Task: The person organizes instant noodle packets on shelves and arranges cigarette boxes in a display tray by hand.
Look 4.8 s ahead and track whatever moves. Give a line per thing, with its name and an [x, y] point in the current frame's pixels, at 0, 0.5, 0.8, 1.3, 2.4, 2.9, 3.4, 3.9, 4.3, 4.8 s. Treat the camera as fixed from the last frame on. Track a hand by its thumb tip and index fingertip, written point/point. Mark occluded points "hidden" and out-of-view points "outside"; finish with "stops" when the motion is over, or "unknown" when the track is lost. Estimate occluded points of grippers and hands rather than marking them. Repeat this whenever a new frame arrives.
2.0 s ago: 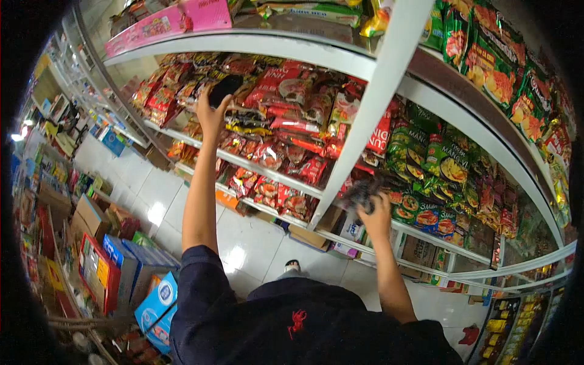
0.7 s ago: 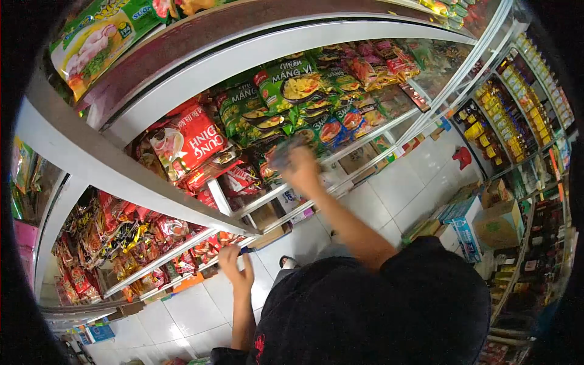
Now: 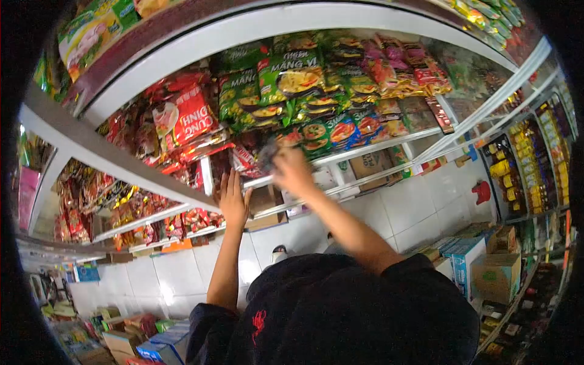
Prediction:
dark gray cleaning cloth: [271, 157] [238, 174] [256, 157] [184, 187] [139, 211] [197, 245] [268, 142] [287, 151] [290, 146] [253, 153]
left hand: [251, 188]/[236, 172] [246, 190]/[231, 177] [203, 220]/[198, 213] [198, 192]/[189, 180] [144, 215]/[135, 208] [195, 245]/[190, 240] [276, 155]/[262, 147] [292, 164]/[278, 155] [295, 159]/[281, 154] [259, 164]/[247, 162]
right hand: [274, 174]/[279, 161] [245, 188]/[242, 175] [262, 165]/[257, 152] [232, 161]/[228, 156] [237, 169]/[234, 163] [282, 184]/[276, 170] [449, 119]/[458, 118] [446, 123]/[446, 123] [436, 125]/[445, 109] [427, 125]/[437, 107]

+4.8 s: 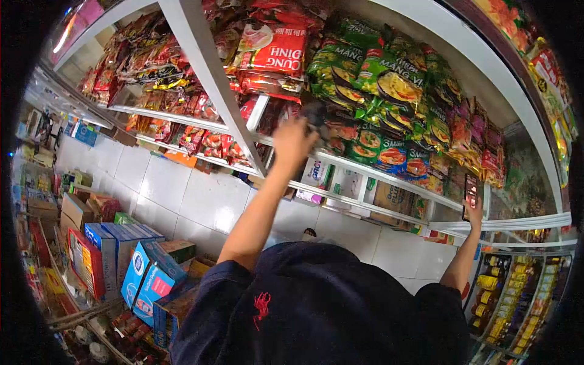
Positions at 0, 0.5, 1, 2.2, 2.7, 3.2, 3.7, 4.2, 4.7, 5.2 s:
dark gray cleaning cloth: [315, 120] [306, 120] [332, 127] [417, 165] [422, 167] [409, 161] [322, 120] [343, 135] [351, 148] [324, 134]
left hand: [314, 134]/[304, 125] [307, 130]/[297, 121] [338, 149]/[330, 135] [321, 156]/[318, 134] [316, 157]/[316, 137] [327, 160]/[325, 137] [322, 127]/[312, 122] [348, 147]/[336, 135] [355, 154]/[349, 138] [330, 143]/[318, 130]
right hand: [464, 202]/[481, 193] [468, 190]/[478, 185] [465, 182]/[478, 175] [409, 169]/[419, 161] [410, 163]/[423, 160] [397, 158]/[407, 158] [475, 203]/[480, 201] [471, 199]/[472, 195] [464, 192]/[472, 183] [414, 175]/[418, 167]

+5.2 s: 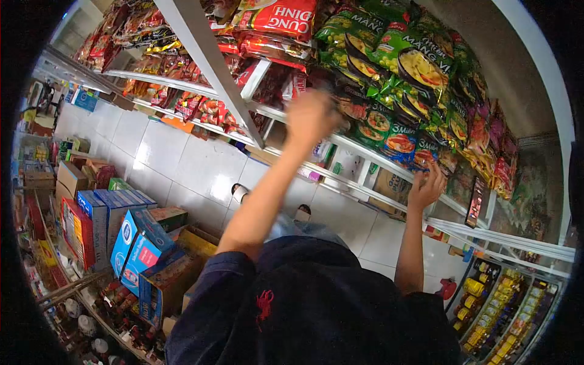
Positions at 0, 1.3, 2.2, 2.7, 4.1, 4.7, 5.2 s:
dark gray cleaning cloth: [328, 109] [385, 134] [366, 130] [401, 149] [338, 98] [356, 118] [313, 89]
left hand: [334, 120]/[323, 104] [393, 158]/[385, 140] [375, 116]/[367, 103] [320, 139]/[319, 114] [337, 110]/[328, 89] [353, 128]/[348, 106] [313, 101]/[302, 82]
right hand: [423, 170]/[429, 162] [420, 172]/[431, 164] [352, 149]/[369, 123] [394, 160]/[405, 148] [479, 202]/[476, 199] [469, 181]/[473, 176] [467, 182]/[481, 176]

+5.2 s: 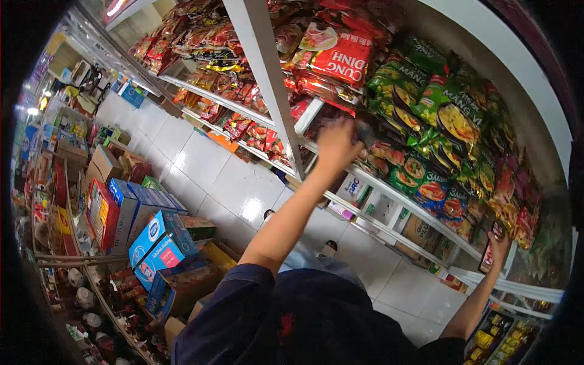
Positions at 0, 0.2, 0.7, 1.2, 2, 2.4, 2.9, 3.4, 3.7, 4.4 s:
dark gray cleaning cloth: [360, 133] [364, 135] [387, 156] [407, 180] [360, 137] [365, 133] [366, 132] [399, 167] [370, 140] [361, 130]
left hand: [359, 145]/[350, 126] [362, 148]/[354, 131] [382, 166]/[379, 144] [400, 185]/[404, 163] [360, 149]/[356, 129] [373, 151]/[368, 132] [364, 142]/[357, 123] [392, 171]/[395, 150] [373, 152]/[372, 132] [360, 140]/[352, 120]
right hand: [490, 231]/[504, 226] [492, 232]/[506, 228] [493, 233]/[508, 229] [448, 223]/[457, 214] [465, 240]/[472, 231] [498, 255]/[500, 252] [493, 259]/[495, 253] [492, 262]/[493, 256] [490, 263]/[493, 256] [495, 258]/[494, 256]

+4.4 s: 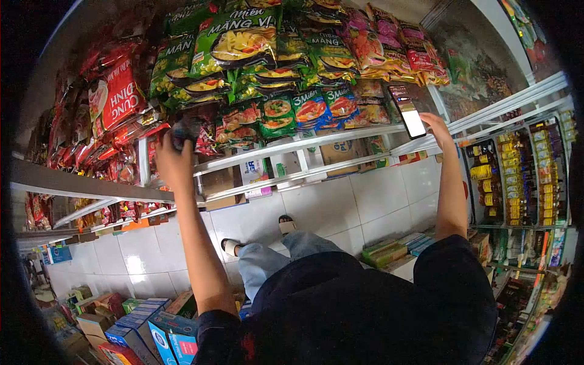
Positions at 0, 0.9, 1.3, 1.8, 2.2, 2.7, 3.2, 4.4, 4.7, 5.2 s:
dark gray cleaning cloth: [183, 132] [245, 139] [250, 124] [245, 134] [319, 108] [319, 107] [321, 108] [240, 139] [321, 109] [284, 127]
left hand: [189, 141]/[171, 132] [224, 126]/[214, 111] [224, 166]/[203, 139] [220, 172]/[204, 148] stops
right hand: [421, 116]/[418, 115] [256, 151]/[257, 127] [244, 145]/[254, 126] [243, 152]/[252, 135] [311, 121]/[316, 110] [310, 121]/[321, 113] [311, 121]/[321, 114] [249, 150]/[250, 135] [314, 118]/[320, 109] [279, 135]/[286, 123]

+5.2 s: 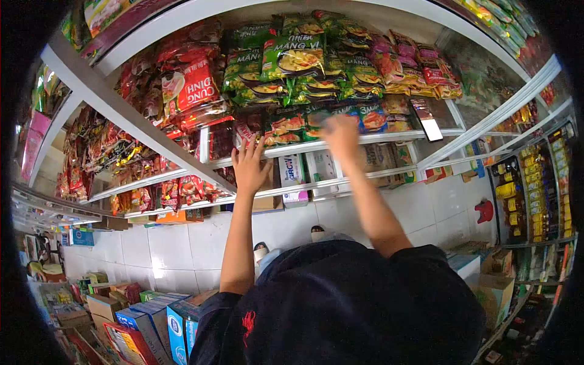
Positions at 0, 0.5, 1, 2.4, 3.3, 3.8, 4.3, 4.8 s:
dark gray cleaning cloth: [327, 126] [331, 153] [297, 151] [243, 151] [231, 159] [251, 139] [288, 131] [281, 131]
left hand: [269, 162]/[262, 138] [272, 159]/[262, 138] [267, 158]/[262, 137] [228, 152]/[236, 141] [225, 156]/[229, 147] [231, 145]/[238, 132] [264, 131]/[274, 121] [260, 129]/[271, 119]
right hand: [323, 132]/[328, 123] [340, 142]/[329, 134] [315, 143]/[300, 137] [327, 143]/[330, 126] stops

